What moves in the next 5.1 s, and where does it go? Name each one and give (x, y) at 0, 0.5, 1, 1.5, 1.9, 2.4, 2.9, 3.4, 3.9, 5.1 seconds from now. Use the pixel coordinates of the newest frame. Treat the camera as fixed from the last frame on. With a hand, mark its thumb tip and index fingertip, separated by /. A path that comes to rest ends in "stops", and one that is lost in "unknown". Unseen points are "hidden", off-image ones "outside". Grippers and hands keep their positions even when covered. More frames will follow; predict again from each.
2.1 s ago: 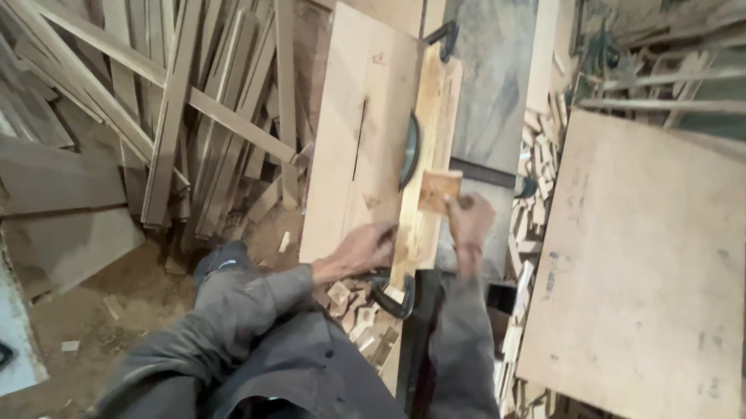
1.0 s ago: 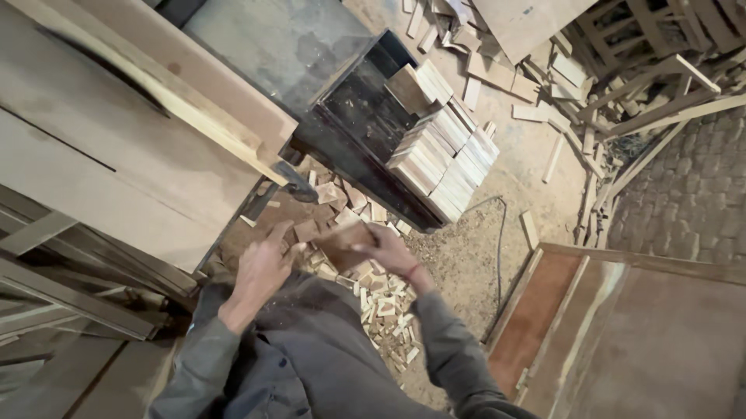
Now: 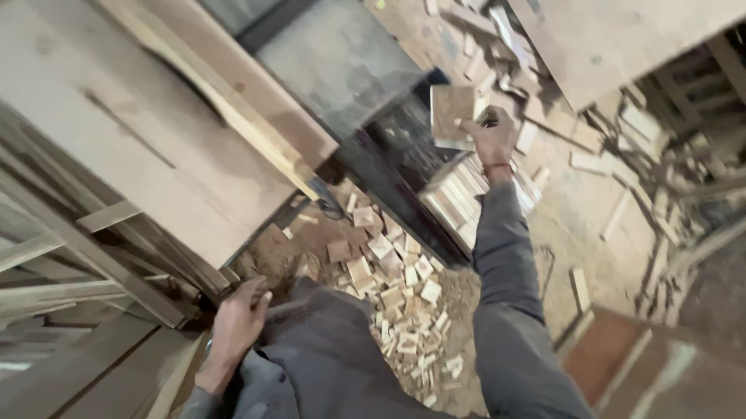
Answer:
bunch of square plywood pieces: (455, 115) (484, 197) (475, 200) stops
square brown plywood piece: hidden hidden (483, 241) (324, 217) (303, 231) (282, 140) (281, 139) (262, 121) (247, 107) (231, 88)
left hand: (267, 294)/(262, 277) (294, 278)/(292, 263) (297, 279)/(292, 269) (315, 245)/(320, 220) (295, 238)/(294, 223) (296, 171)/(276, 142) (305, 174)/(283, 143) (289, 158)/(266, 130) (275, 142)/(256, 113) (275, 138)/(247, 100)
right hand: (460, 124)/(480, 114) (497, 211)/(514, 203) (502, 202)/(472, 184) (330, 257)/(346, 203) (319, 233)/(314, 221) (287, 144)/(301, 134) (290, 140)/(304, 132) (270, 121)/(283, 112) (257, 106)/(269, 97) (244, 83)/(258, 74)

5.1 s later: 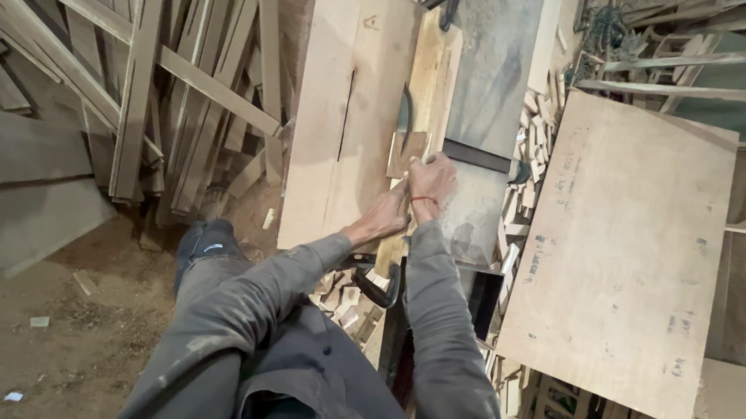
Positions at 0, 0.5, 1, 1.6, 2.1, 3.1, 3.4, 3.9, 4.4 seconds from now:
square brown plywood piece: (409, 155) (411, 145) (428, 121) (351, 278) (348, 269) (397, 203) (399, 200) (401, 182) (404, 167)
left hand: (402, 213)/(410, 172) (388, 226)/(395, 199) (339, 236)/(354, 212) (320, 280)/(334, 268) (330, 267)/(336, 258) (384, 234)/(397, 202) (387, 241)/(396, 206) (389, 221)/(399, 187) (395, 206)/(406, 172)
right hand: (415, 159)/(426, 164) (417, 150)/(428, 155) (428, 120)/(444, 128) (363, 289)/(365, 274) (393, 298)/(412, 287) (408, 213)/(414, 216) (406, 209)/(414, 214) (409, 191)/(417, 197) (414, 176)/(421, 179)

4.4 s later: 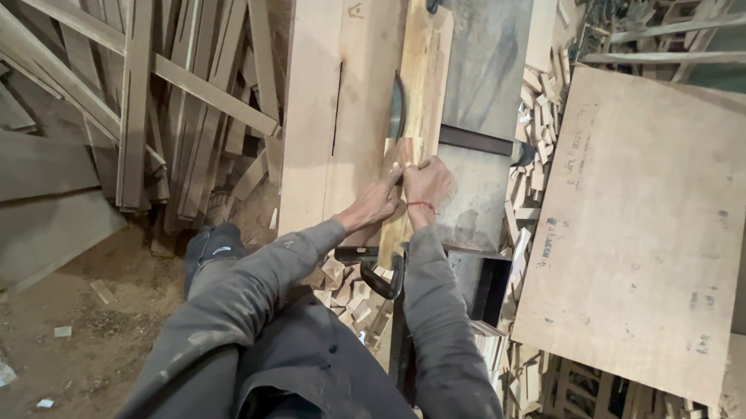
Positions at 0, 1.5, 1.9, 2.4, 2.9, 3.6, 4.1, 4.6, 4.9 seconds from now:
square brown plywood piece: (402, 157) (416, 127) (438, 122) (382, 263) (366, 256) (404, 197) (403, 194) (400, 183) (402, 171)
left hand: (395, 197)/(404, 163) (372, 240)/(389, 226) (328, 226)/(340, 205) (332, 237)/(351, 227) (346, 249)/(362, 234) (389, 226)/(399, 209) (397, 232)/(403, 201) (395, 231)/(396, 192) (402, 218)/(401, 175)
right hand: (413, 165)/(420, 168) (422, 129)/(429, 132) (441, 124)/(456, 132) (384, 259)/(384, 242) (403, 283)/(415, 271) (411, 205)/(420, 206) (403, 201)/(415, 203) (406, 192)/(415, 195) (408, 178)/(418, 181)

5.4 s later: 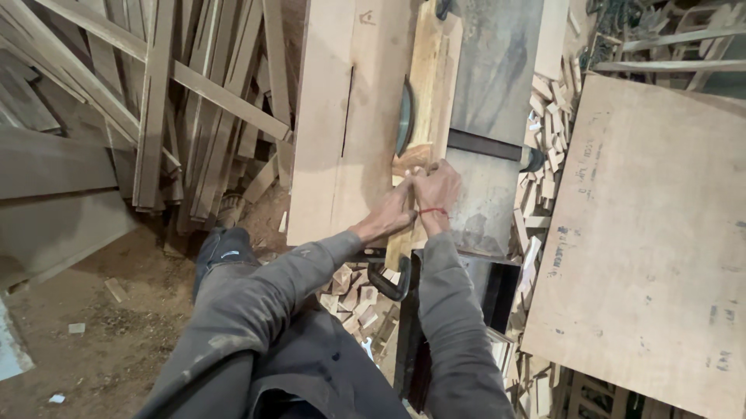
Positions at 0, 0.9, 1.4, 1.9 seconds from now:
square brown plywood piece: (413, 163) (417, 153) (420, 148) (441, 169)
left hand: (416, 212)/(416, 165) (423, 208)/(422, 162) (429, 200)/(426, 157) (402, 207)/(408, 183)
right hand: (420, 169)/(430, 170) (425, 160)/(434, 161) (424, 154)/(434, 155) (446, 179)/(459, 179)

